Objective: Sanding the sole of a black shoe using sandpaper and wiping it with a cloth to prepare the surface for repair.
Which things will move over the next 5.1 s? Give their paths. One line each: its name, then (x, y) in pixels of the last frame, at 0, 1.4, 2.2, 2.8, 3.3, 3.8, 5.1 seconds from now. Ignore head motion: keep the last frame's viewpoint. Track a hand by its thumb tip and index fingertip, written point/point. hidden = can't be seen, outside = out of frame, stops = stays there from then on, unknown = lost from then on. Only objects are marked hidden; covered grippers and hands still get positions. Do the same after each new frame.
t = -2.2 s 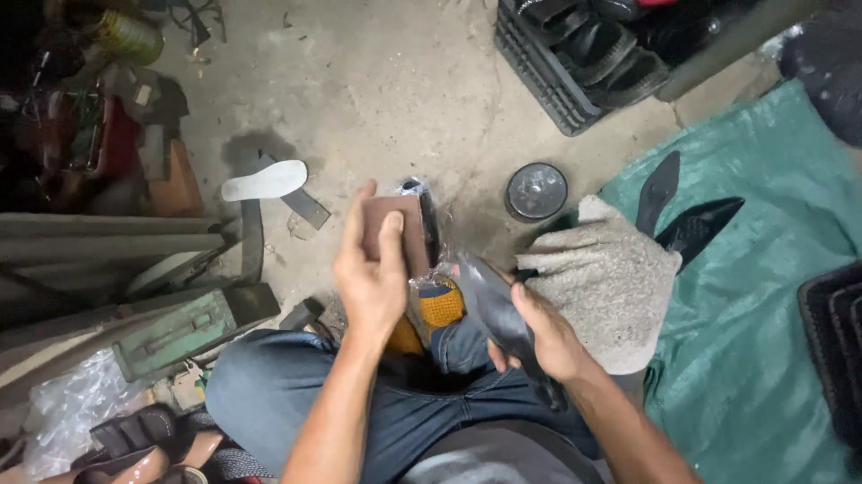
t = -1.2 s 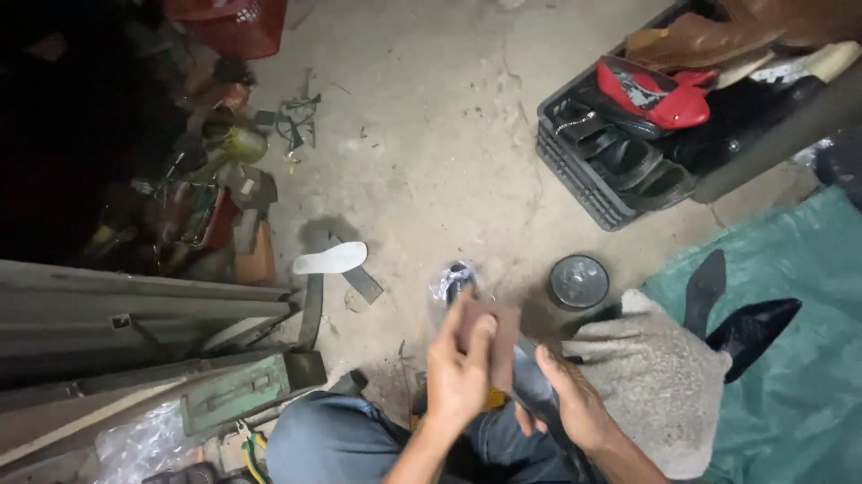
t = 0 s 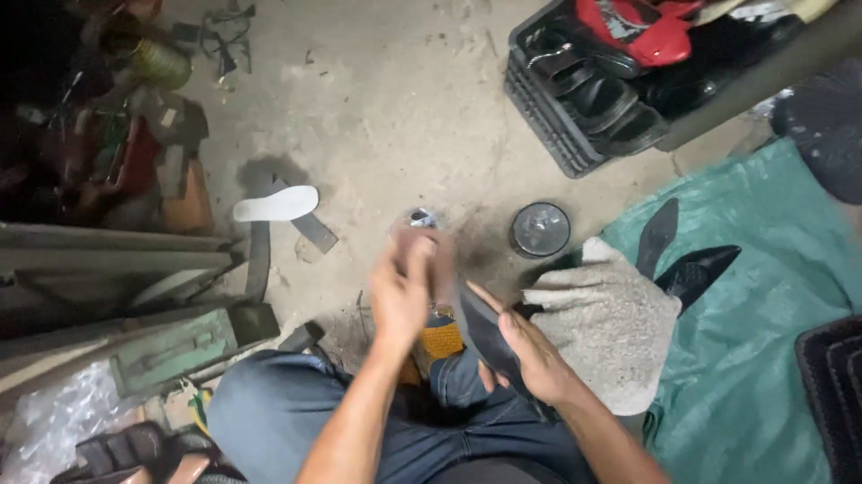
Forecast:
brown sandpaper piece: (426, 263) (462, 299) (469, 322) (412, 279) (436, 307) (446, 331) (450, 308)
black pointed shoe sole: (494, 343) (512, 354) (510, 371) (509, 368) (520, 366) (514, 356) (502, 351)
left hand: (425, 247)/(410, 223) (483, 295)/(471, 258) (469, 297)/(454, 269) (415, 264)/(401, 235) (438, 294)/(429, 259) (461, 326)/(452, 291) (452, 288)/(432, 253)
right hand: (499, 310)/(459, 285) (561, 300)/(464, 293) (487, 333)/(463, 303) (494, 330)/(469, 312) (506, 314)/(468, 308) (508, 313)/(474, 308) (513, 306)/(497, 296)

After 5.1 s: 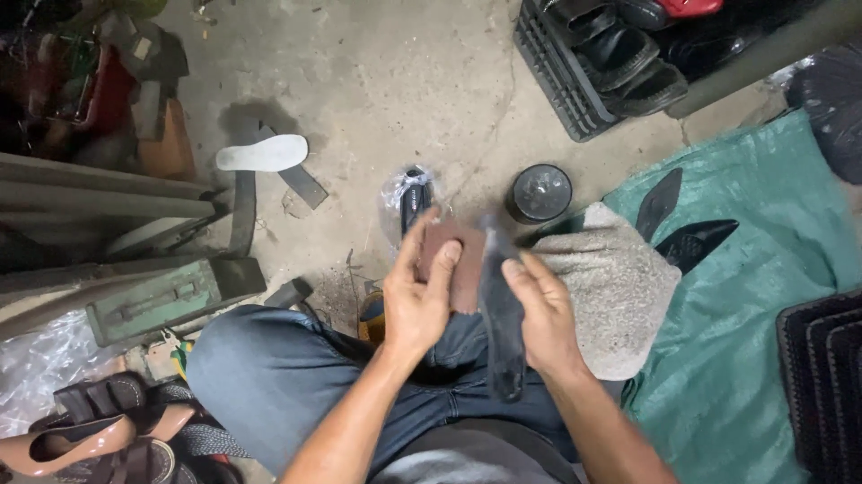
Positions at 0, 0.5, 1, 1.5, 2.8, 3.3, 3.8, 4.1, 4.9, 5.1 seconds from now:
brown sandpaper piece: (453, 265) (511, 257) (547, 277) (561, 279) (571, 293) (597, 323) (476, 257) (466, 255) (236, 289) (185, 296)
black pointed shoe sole: (501, 312) (551, 266) (581, 294) (609, 316) (678, 369) (697, 387) (661, 365) (624, 332) (636, 231) hidden
left hand: (456, 244)/(436, 205) (520, 239)/(507, 203) (550, 261)/(537, 218) (579, 269)/(573, 234) (575, 288)/(572, 244) (608, 316)/(605, 271) (479, 240)/(455, 208) (476, 236)/(440, 219) (198, 232)/(210, 236) (171, 275)/(187, 273)
right hand: (516, 267)/(500, 256) (546, 280)/(556, 244) (576, 307)/(569, 328) (643, 336)/(652, 312) (715, 389)/(701, 438) (605, 355)/(627, 333) (642, 334)/(613, 297) (570, 298)/(572, 266) (628, 251)/(637, 253) (666, 175)/(663, 172)

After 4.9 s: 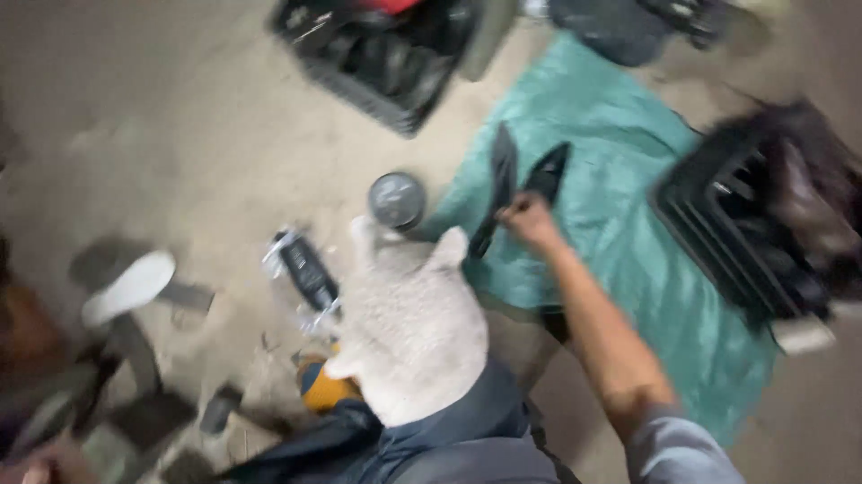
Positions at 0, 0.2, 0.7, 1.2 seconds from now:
brown sandpaper piece: (101, 454) outside (58, 392) hidden
black shoe with yellowish underside: (307, 273) (307, 273) (280, 286) (262, 272)
left hand: (40, 417)/(61, 410) (20, 478)/(45, 464) (47, 370)/(44, 364) (78, 394)/(77, 368)
right hand: (499, 211)/(510, 208) (478, 140)/(477, 138) (313, 290)/(302, 281) (295, 295)/(298, 285)

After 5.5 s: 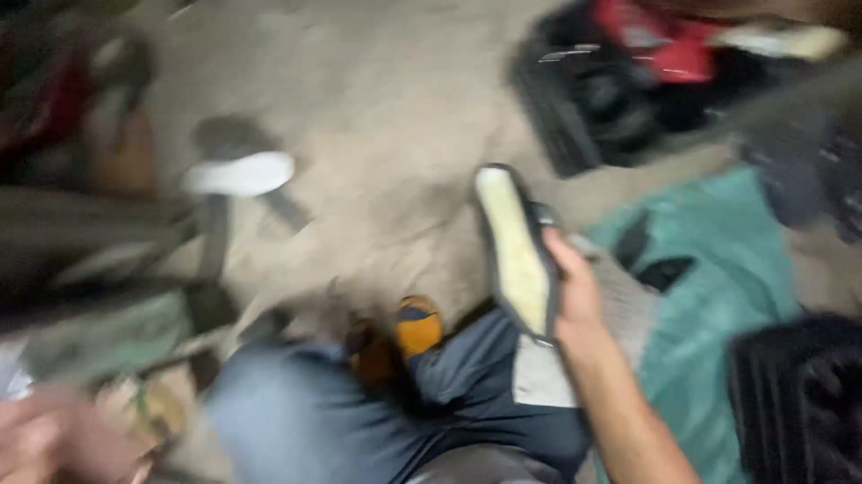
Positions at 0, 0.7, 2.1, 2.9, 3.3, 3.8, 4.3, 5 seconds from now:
brown sandpaper piece: (61, 430) (443, 280) (396, 276) (351, 249) (428, 299) (383, 274) (357, 254) (412, 273)
black shoe with yellowish underside: (516, 251) (500, 209) (446, 273) (465, 306) (464, 313) (463, 320) (479, 321) (476, 289)
left hand: (64, 413)/(69, 410) (424, 268)/(424, 238) (411, 261)/(406, 256) (346, 230)/(340, 223) (434, 288)/(419, 232) (381, 243)/(365, 215) (363, 238)/(343, 204) (427, 265)/(420, 239)
right hand: (545, 239)/(520, 237) (529, 174)/(498, 173) (445, 235)/(441, 231) (486, 284)/(470, 263) (468, 262)/(451, 244) (470, 273)/(454, 251) (489, 266)/(464, 253) (498, 239)/(478, 233)

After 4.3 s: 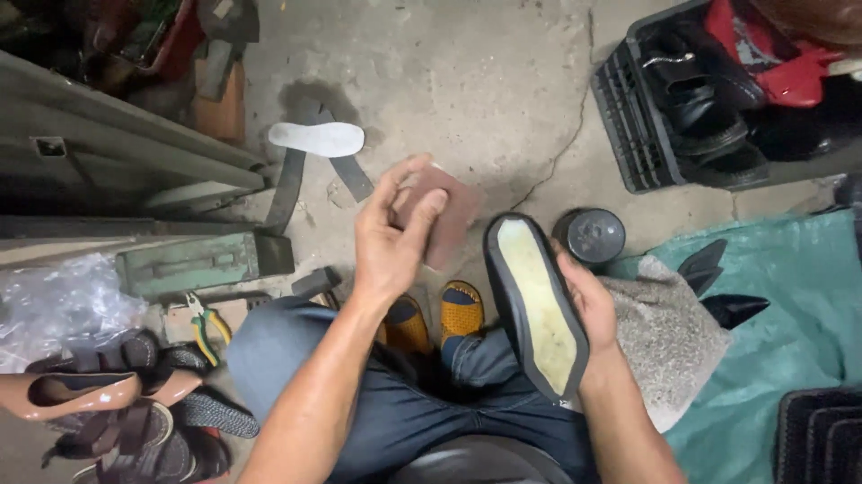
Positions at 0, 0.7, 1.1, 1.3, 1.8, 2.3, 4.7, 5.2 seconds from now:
brown sandpaper piece: (438, 215) (484, 244) (523, 295) (508, 271) (491, 263) (492, 258) hidden hidden
black shoe with yellowish underside: (536, 307) (538, 276) (555, 242) (549, 234) (512, 243) (516, 249) (733, 355) (735, 362)
left hand: (446, 200)/(434, 164) (501, 238)/(497, 213) (534, 268)/(525, 239) (517, 248)/(506, 212) (505, 249)/(492, 217) (500, 240)/(484, 210) unknown
right hand: (557, 254)/(533, 237) (571, 229)/(551, 220) (581, 190)/(558, 187) (579, 191)/(552, 187) (537, 200)/(512, 203) (529, 205)/(514, 209) (728, 364)/(729, 372) (714, 377)/(718, 387)

